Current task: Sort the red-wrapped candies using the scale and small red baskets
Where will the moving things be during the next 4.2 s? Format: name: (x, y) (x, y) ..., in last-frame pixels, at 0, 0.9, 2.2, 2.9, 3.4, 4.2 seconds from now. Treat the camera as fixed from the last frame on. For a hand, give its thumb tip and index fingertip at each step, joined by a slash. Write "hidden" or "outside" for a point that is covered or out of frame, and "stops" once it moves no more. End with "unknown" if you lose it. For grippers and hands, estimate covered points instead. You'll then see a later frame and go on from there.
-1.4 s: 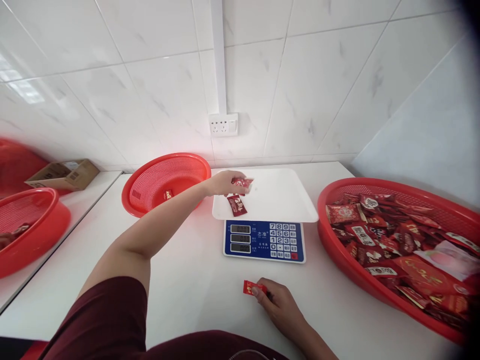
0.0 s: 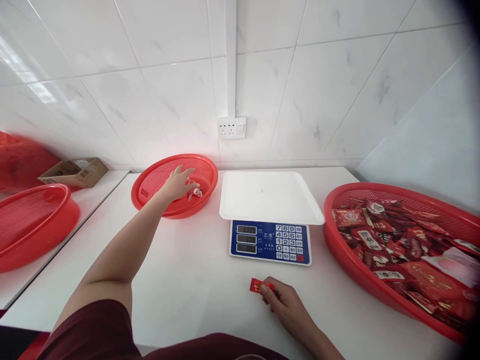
small red candy with yellow lettering: (257, 286) (247, 203) stops
right hand: (260, 282)/(265, 301) (346, 241)/(342, 218) (340, 188)/(336, 175) (425, 255)/(415, 235) (420, 235)/(422, 220) (347, 243)/(361, 217)

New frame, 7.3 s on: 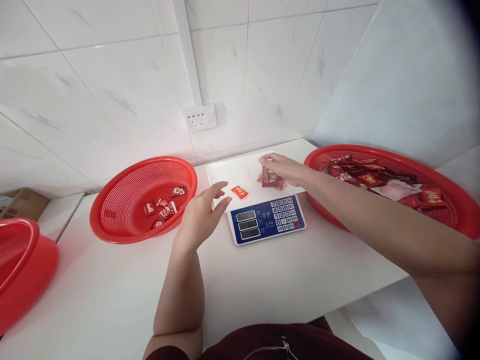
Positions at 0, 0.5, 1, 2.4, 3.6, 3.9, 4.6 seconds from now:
maroon candy with pale lettering: (269, 177) (250, 194) stops
bright red candy with white print: hidden (271, 174) (271, 181) (262, 187) stops
dark red candy with white markings: hidden hidden hidden hidden (326, 162) (261, 170) hidden

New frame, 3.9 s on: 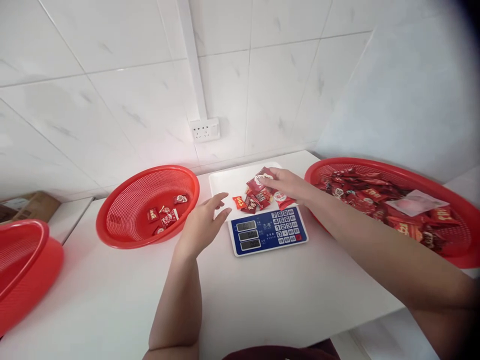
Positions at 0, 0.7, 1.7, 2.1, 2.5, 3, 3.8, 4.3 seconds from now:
square orange-red candy packet: hidden hidden (299, 178) (244, 189) stops
right hand: (259, 179)/(261, 181) (329, 205)/(324, 190) (302, 173)/(296, 166) (271, 182)/(267, 170) (322, 217)/(312, 210) (366, 207)/(357, 195) (356, 205)/(353, 201) (333, 187)/(329, 188)

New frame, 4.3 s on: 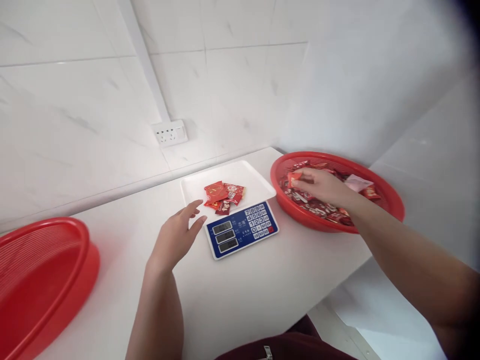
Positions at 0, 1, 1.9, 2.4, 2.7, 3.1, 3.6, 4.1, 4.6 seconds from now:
maroon candy with pale lettering: (223, 208) (223, 208) (223, 208) (223, 208) (223, 208) (223, 208) (223, 208) (223, 208) (216, 199)
square orange-red candy packet: (216, 191) (216, 191) (216, 191) (216, 191) (216, 191) (217, 192) (205, 185) (145, 230) (145, 230)
small orange-red candy: (295, 178) (243, 204) stops
small red plastic basket: (34, 285) (34, 285) (34, 285) (0, 310) (112, 227) (118, 227) stops
left hand: (202, 216)/(202, 202) (184, 211)/(184, 199) (193, 214)/(192, 203) (114, 246)/(92, 248) (166, 224)/(155, 219) (223, 201)/(220, 188) (200, 191)/(207, 185) (210, 205)/(202, 197) (216, 206)/(214, 201)
right hand: (291, 181)/(289, 182) (255, 257)/(257, 264) (248, 268)/(249, 278) (249, 267)/(253, 279) (251, 268)/(254, 279) (251, 270)/(252, 279) stops

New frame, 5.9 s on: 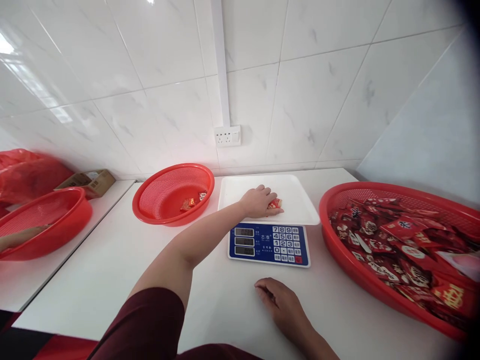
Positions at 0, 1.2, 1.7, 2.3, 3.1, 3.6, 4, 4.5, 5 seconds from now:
maroon candy with white logo: hidden hidden hidden hidden (393, 211) (402, 189) (258, 190) (239, 188) (234, 202)
red candy with white label: hidden hidden hidden hidden hidden (398, 213) (266, 217) (238, 211) (220, 196)
red candy with round white print: hidden hidden hidden hidden hidden hidden hidden (245, 213) (226, 202)
left hand: (283, 210)/(275, 201) (201, 194)/(198, 189) (217, 192)/(219, 180) (194, 188)/(193, 185) (189, 187)/(188, 181) (224, 198)/(227, 195) (241, 212)/(257, 205) (236, 201)/(246, 203) (219, 192)/(227, 198)
right hand: (259, 286)/(255, 292) (256, 284)/(253, 289) (368, 248)/(359, 239) (334, 237)/(335, 214) (386, 217)/(390, 209) (393, 197)/(402, 191) (268, 199)/(274, 194) (253, 193)/(254, 192) (260, 198)/(268, 188)

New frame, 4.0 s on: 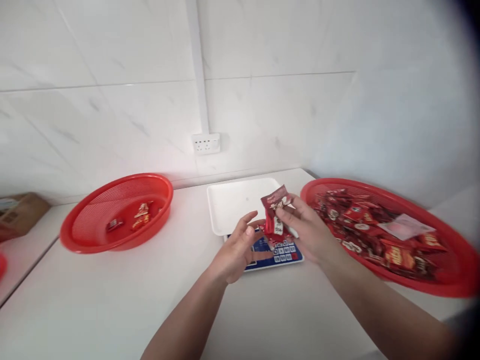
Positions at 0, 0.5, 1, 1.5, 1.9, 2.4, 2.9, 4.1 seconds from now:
maroon candy with white logo: (275, 199) (251, 199) (247, 216) stops
red candy with white label: (275, 225) (242, 223) (219, 210) (267, 217) (268, 211) (267, 219) (263, 213) (259, 219)
red candy with round white print: hidden (252, 224) (227, 215) (234, 223) (233, 219) (240, 221) stops
left hand: (253, 224)/(260, 213) (240, 213)/(248, 213) (218, 205)/(227, 211) (240, 221)/(241, 220) (239, 225)/(234, 202) (244, 228)/(240, 209) (242, 224)/(241, 209) (230, 213)/(232, 223)
right hand: (277, 206)/(276, 200) (258, 202)/(255, 201) (258, 205)/(260, 194) (269, 209)/(272, 218) (273, 213)/(273, 200) (275, 214)/(275, 215) (273, 219)/(267, 217) (260, 222)/(258, 230)

